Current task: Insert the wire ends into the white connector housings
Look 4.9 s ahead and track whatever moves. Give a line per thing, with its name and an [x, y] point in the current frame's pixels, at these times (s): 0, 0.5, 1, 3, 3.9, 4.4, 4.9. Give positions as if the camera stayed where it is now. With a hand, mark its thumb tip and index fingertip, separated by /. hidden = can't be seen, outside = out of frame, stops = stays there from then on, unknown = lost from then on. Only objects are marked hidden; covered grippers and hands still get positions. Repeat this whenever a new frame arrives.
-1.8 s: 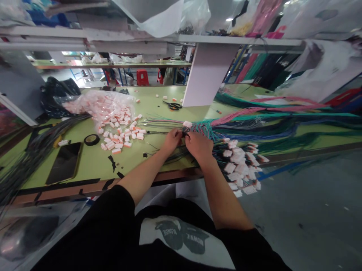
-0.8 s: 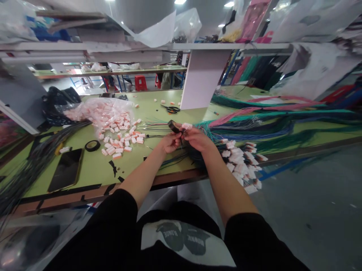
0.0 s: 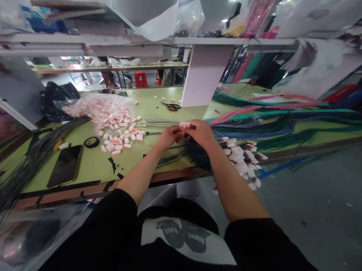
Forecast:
white and orange connector housing: hidden hidden hidden hidden [121, 148] [151, 143] [152, 144]
thin dark wire: hidden hidden hidden hidden hidden [166, 160] [162, 148]
left hand: [186, 133]/[185, 133] [178, 130]/[178, 133] [183, 130]/[183, 129] unknown
right hand: [182, 128]/[182, 128] [182, 131]/[180, 132] [192, 150]/[186, 151] [162, 136]/[162, 124] [166, 161]/[165, 163] [167, 160]/[166, 162] [162, 150]/[159, 150]

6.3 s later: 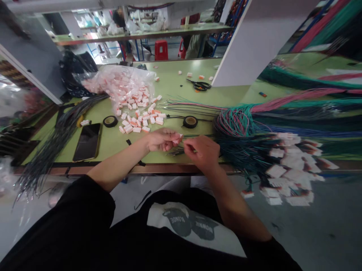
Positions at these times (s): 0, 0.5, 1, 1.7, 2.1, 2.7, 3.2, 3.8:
white and orange connector housing: [177, 139] [178, 140] [178, 139] [178, 137] [176, 137] [179, 159] [177, 145] [180, 139]
thin dark wire: hidden hidden hidden hidden hidden [185, 138] [188, 138] [192, 144]
left hand: [185, 135]/[176, 141] [185, 138]/[178, 142] [185, 136]/[178, 140] [186, 134]/[178, 137] [185, 138]/[176, 137] [181, 167]/[177, 162] [183, 148]/[182, 143] [183, 142]/[183, 136]
right hand: [186, 142]/[184, 146] [184, 142]/[183, 146] [183, 142]/[181, 145] [183, 140]/[181, 144] [182, 139]/[182, 144] [188, 141]/[185, 142] [190, 138]/[185, 139] [195, 144]/[192, 147]

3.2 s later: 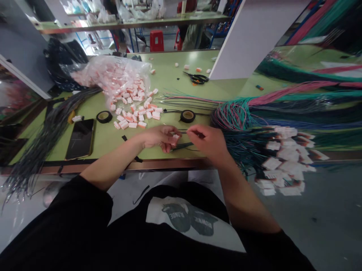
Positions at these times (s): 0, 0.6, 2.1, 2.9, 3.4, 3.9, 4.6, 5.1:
white and orange connector housing: [175, 139] [178, 133] [179, 140] [178, 157] [178, 156] [179, 156] [178, 134] [179, 133]
thin dark wire: [186, 132] [190, 139] [185, 141] hidden hidden hidden hidden hidden
thin dark green wire: hidden hidden hidden [190, 129] [187, 130] [180, 130] [190, 133] [187, 134]
left hand: [181, 142]/[180, 138] [181, 136]/[181, 130] [183, 147]/[180, 142] [178, 164]/[179, 159] [178, 163]/[179, 158] [178, 163]/[179, 159] [182, 137]/[181, 131] [182, 137]/[181, 130]
right hand: [188, 132]/[183, 133] [193, 138]/[190, 142] [189, 136]/[186, 141] [194, 129]/[193, 129] [189, 128]/[188, 130] [181, 129]/[178, 131] [192, 134]/[190, 139] [191, 136]/[188, 142]

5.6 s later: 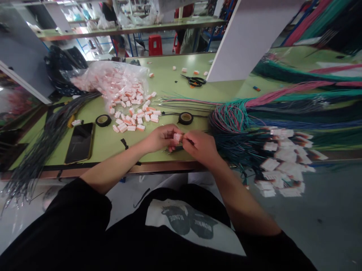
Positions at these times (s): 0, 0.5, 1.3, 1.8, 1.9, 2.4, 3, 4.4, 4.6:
black tape roll: [185, 118] [185, 118] [165, 95] [170, 94] stops
white and orange connector housing: [178, 139] [177, 139] [180, 146] [181, 146] [181, 145] [179, 144] [175, 136] stops
thin gray wire: hidden hidden hidden hidden hidden [181, 109] [174, 116] [182, 135] [181, 136]
left hand: [181, 143]/[178, 137] [180, 145]/[178, 139] [181, 151]/[182, 147] [182, 152]/[183, 147] [181, 152]/[183, 147] [180, 149]/[181, 145] [182, 140]/[179, 135] stops
right hand: [184, 139]/[184, 145] [183, 141]/[183, 147] [170, 97]/[168, 97] [179, 99]/[179, 98] [183, 105]/[182, 106] [185, 110]/[183, 110] [175, 117]/[173, 116] [184, 136]/[183, 139] [182, 138]/[180, 141]

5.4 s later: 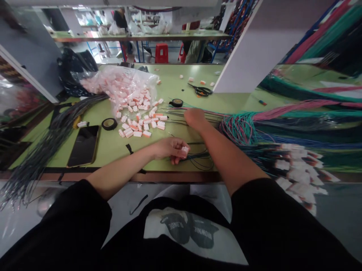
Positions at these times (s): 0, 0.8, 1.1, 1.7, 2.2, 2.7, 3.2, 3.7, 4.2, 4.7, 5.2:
white and orange connector housing: [184, 151] [181, 142] [181, 142] [181, 142] [181, 143] [181, 142] [180, 139] [180, 139] [181, 141] [180, 140] [179, 137]
thin gray wire: [184, 116] [192, 138] [191, 143] [189, 144] [188, 143] [187, 141] [186, 137] [187, 137] hidden hidden hidden
thin pink wire: hidden hidden hidden hidden hidden hidden hidden hidden [196, 110] [193, 111] [187, 127]
left hand: [190, 157]/[188, 151] [187, 146]/[185, 140] [188, 147]/[186, 141] [185, 148]/[185, 142] [186, 147]/[185, 142] [187, 147]/[185, 141] [187, 140]/[186, 138] [188, 141]/[184, 138] [188, 144]/[184, 140] [188, 143]/[183, 139] [185, 139]/[182, 135]
right hand: [186, 117]/[186, 117] [191, 137]/[190, 140] [194, 144]/[192, 147] [191, 144]/[190, 148] [191, 143]/[189, 147] [187, 141]/[186, 146] [187, 137]/[186, 142] [189, 138]/[187, 142] [201, 107]/[199, 107] [196, 110]/[195, 109] [188, 129]/[186, 128]

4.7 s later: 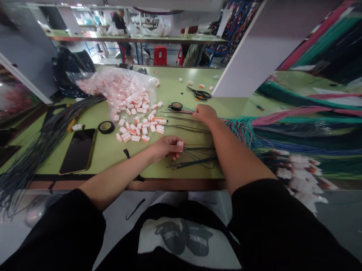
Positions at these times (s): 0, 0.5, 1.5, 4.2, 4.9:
thin pink wire: [192, 114] [187, 132] [187, 142] hidden hidden
left hand: [188, 149]/[183, 144] [185, 144]/[182, 140] [184, 145]/[181, 140] [183, 143]/[177, 138] [183, 144]/[178, 138]
right hand: [195, 114]/[194, 112] [188, 134]/[185, 132] [190, 142]/[187, 144] unknown

